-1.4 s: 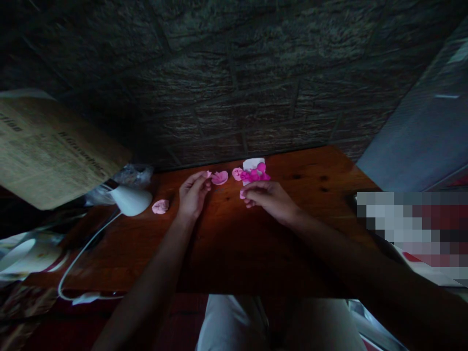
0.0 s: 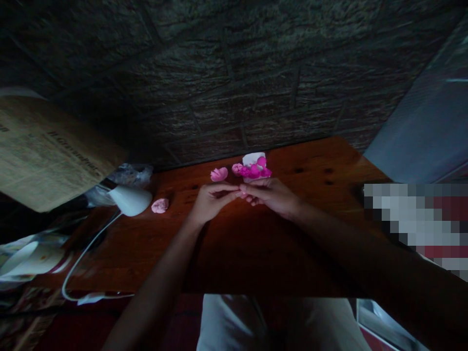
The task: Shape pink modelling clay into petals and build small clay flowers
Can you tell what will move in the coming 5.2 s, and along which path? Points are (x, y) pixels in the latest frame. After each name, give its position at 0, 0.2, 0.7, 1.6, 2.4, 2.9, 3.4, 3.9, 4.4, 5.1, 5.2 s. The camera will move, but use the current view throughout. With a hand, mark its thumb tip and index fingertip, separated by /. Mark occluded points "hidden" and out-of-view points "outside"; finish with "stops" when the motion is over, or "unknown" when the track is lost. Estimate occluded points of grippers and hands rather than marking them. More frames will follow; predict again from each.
pink clay piece: (242, 190) (241, 188) (241, 182) (236, 190) (236, 191) (234, 185) (227, 179) (233, 181) (243, 192) stops
left hand: (241, 195)/(241, 189) (241, 193)/(242, 187) (243, 187)/(244, 182) (242, 193)/(236, 187) (239, 191)/(234, 185) (241, 191)/(243, 187) (236, 182)/(237, 188) (240, 187)/(236, 186) (248, 195)/(248, 196) stops
right hand: (238, 188)/(240, 195) (239, 190)/(238, 189) (241, 189)/(239, 183) (235, 201)/(234, 199) (236, 198)/(233, 199) (235, 193)/(233, 196) (238, 186)/(240, 190) (242, 179)/(245, 185) (239, 186)/(242, 192) stops

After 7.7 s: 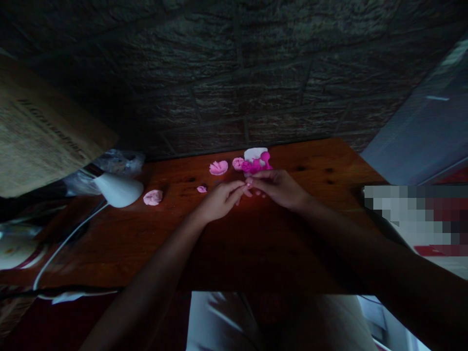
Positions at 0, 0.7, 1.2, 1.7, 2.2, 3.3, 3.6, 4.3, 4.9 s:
left hand: (247, 188)/(251, 197) (249, 187)/(244, 189) (247, 189)/(242, 192) (245, 188)/(247, 196) (246, 186)/(250, 191) (247, 186)/(250, 188) (248, 190)/(250, 190) (248, 189)/(248, 191) (252, 186)/(249, 186)
right hand: (244, 182)/(247, 191) (245, 179)/(245, 185) (241, 189)/(237, 185) (246, 186)/(241, 189) (246, 184)/(240, 184) (248, 184)/(243, 187) (247, 185)/(248, 192) (247, 185)/(245, 189) (247, 177)/(247, 185)

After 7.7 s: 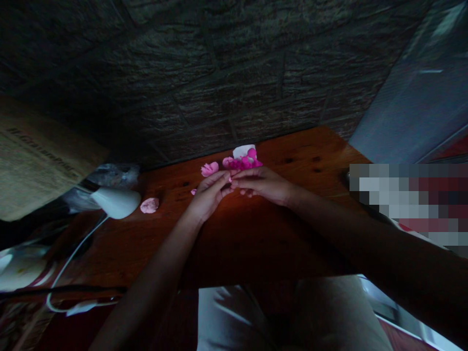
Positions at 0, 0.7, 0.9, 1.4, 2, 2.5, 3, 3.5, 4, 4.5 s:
pink clay piece: (230, 179) (227, 174) (222, 172) (221, 171) (220, 173) (223, 177) (227, 180) stops
tiny pink clay petal: hidden hidden (237, 180) (238, 179) (240, 184) (244, 191) stops
left hand: (232, 176)/(235, 174) (225, 170)/(224, 167) (225, 170)/(226, 167) (227, 175)/(220, 172) (225, 179)/(223, 174) (230, 183)/(226, 179) (232, 182)/(228, 182) (233, 182)/(235, 181) stops
right hand: (230, 185)/(229, 184) (232, 180)/(229, 177) (232, 179)/(229, 178) (231, 187)/(231, 179) (238, 191)/(235, 188) (242, 195)/(238, 194) (244, 178)/(240, 181) (243, 179)/(239, 184) (230, 191)/(226, 190) (226, 193)/(229, 193)

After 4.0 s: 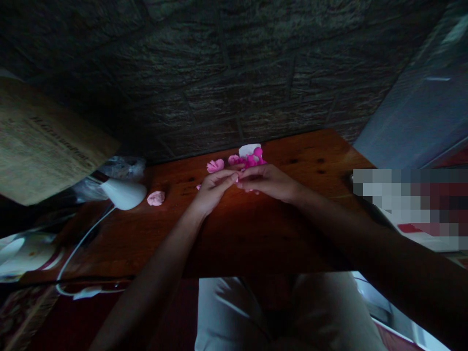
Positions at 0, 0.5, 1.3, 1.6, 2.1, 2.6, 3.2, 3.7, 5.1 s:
left hand: (239, 177)/(241, 176) (239, 179)/(239, 177) (237, 179)/(241, 173) (237, 176)/(241, 172) (236, 175)/(240, 172) (238, 177)/(237, 167) (241, 177)/(242, 179) (233, 171)/(235, 174) (238, 178)/(240, 174)
right hand: (236, 186)/(232, 186) (233, 188)/(235, 189) (236, 183)/(235, 184) (235, 180)/(235, 184) (236, 182)/(234, 182) (235, 180)/(234, 181) (236, 183)/(236, 185) (240, 181)/(240, 182) (238, 173)/(238, 170)

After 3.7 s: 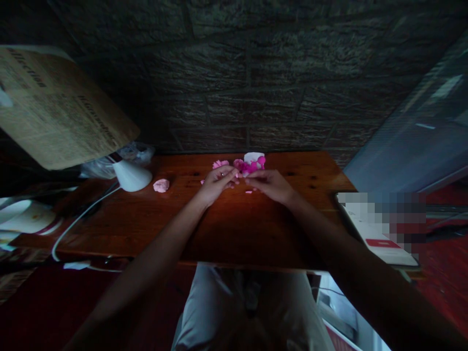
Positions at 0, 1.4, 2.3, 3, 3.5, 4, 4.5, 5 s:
left hand: (240, 171)/(240, 174) (243, 178)/(244, 176) (242, 174)/(244, 181) (242, 185)/(242, 187) (241, 182)/(243, 182) stops
right hand: (244, 182)/(243, 183) (245, 174)/(243, 172) (243, 177)/(242, 178) stops

